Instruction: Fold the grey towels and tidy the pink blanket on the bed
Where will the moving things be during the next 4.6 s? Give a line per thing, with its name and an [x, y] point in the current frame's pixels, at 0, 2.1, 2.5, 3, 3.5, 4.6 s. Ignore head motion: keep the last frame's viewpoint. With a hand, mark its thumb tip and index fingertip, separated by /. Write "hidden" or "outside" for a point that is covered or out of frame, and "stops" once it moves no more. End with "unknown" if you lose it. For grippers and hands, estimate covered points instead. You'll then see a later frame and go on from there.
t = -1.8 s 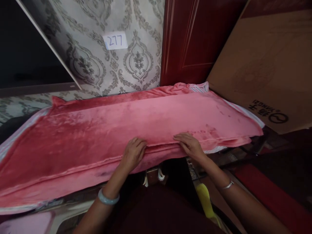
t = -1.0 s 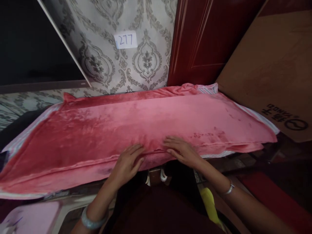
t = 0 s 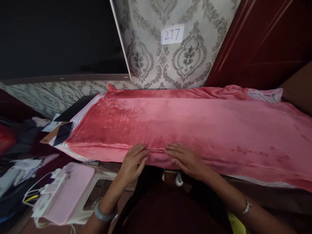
pink fleece blanket: [180, 127] [190, 128] [203, 127] [206, 130] [210, 130] [209, 131]
left hand: [145, 157]/[149, 147] [116, 101]/[116, 101] [158, 145]/[167, 140] [159, 138]/[169, 135] [174, 146]/[180, 143] [131, 146]/[129, 133]
right hand: [170, 159]/[162, 151] [159, 124]/[153, 120] [173, 115]/[170, 116] [168, 102]/[168, 95] [181, 109]/[181, 101] [180, 107]/[182, 100]

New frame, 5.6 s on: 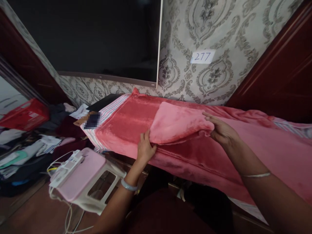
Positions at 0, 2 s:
pink fleece blanket: [224, 143] [178, 123]
left hand: [153, 145]/[149, 130] [140, 134]/[146, 126]
right hand: [203, 118]/[201, 112] [167, 80]/[168, 83]

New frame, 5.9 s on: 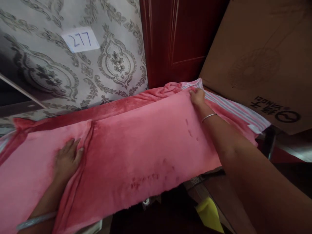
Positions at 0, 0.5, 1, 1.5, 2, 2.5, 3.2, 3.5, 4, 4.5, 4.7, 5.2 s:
pink fleece blanket: [122, 159] [118, 155] [119, 152] [120, 151] [124, 155] [128, 148] [127, 146] [125, 143] [122, 145] [124, 150] [123, 148] [121, 153]
left hand: [80, 147]/[78, 140] [81, 145]/[78, 139] [83, 144]/[78, 139] [93, 137]/[89, 130] [114, 120]/[110, 117] [109, 114]/[104, 115] [114, 113]/[110, 113] [161, 135]/[161, 130] [183, 139]/[182, 143] [188, 136]/[185, 141] [198, 144]/[194, 150] [165, 177]/[171, 164]
right hand: [187, 91]/[189, 94] [186, 101]/[187, 100] [190, 101]/[192, 104] [185, 98]/[188, 102] [184, 96]/[187, 99] [184, 94]/[188, 95] unknown

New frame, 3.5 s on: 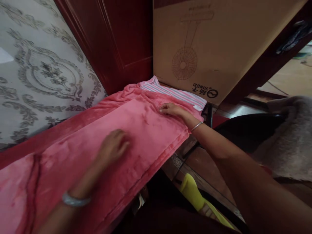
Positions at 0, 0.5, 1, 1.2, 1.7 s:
pink fleece blanket: [90, 166] [82, 170] [76, 178] [80, 175] [83, 180]
left hand: [126, 142]/[127, 137] [147, 138]/[147, 142] [147, 135]/[145, 141] [156, 139]/[154, 146] [138, 182]/[142, 166]
right hand: [159, 112]/[162, 113] [165, 116]/[168, 119] unknown

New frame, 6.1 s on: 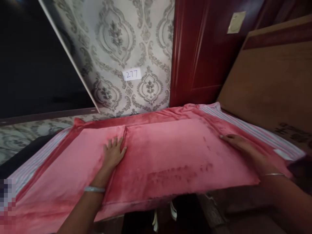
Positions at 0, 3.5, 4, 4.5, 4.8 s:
pink fleece blanket: [146, 162] [125, 163] [122, 162] [121, 161] [120, 164]
left hand: [125, 146]/[121, 138] [129, 159]/[125, 143] [130, 159]/[124, 143] [129, 165]/[127, 149] [144, 149]/[146, 139]

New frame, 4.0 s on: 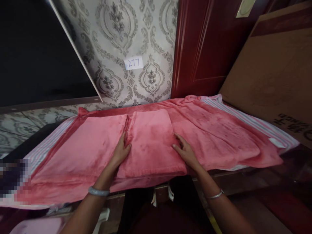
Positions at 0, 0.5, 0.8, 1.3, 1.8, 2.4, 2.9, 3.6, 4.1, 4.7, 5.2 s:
pink fleece blanket: [124, 145] [123, 144] [123, 146] [123, 146] [123, 146] [121, 150] [121, 150] [120, 150] [120, 150] [122, 149] [122, 148]
left hand: [132, 144]/[126, 130] [130, 149]/[128, 135] [144, 135]/[146, 127] [155, 127]/[154, 119] [151, 124]/[150, 120] [141, 123]/[138, 121] [134, 123]/[133, 119] [131, 123]/[129, 117] [133, 123]/[131, 116] [132, 123]/[134, 120] [132, 121]/[132, 117]
right hand: [173, 144]/[173, 134] [169, 165]/[165, 151] [161, 151]/[157, 139] [157, 158]/[154, 143] stops

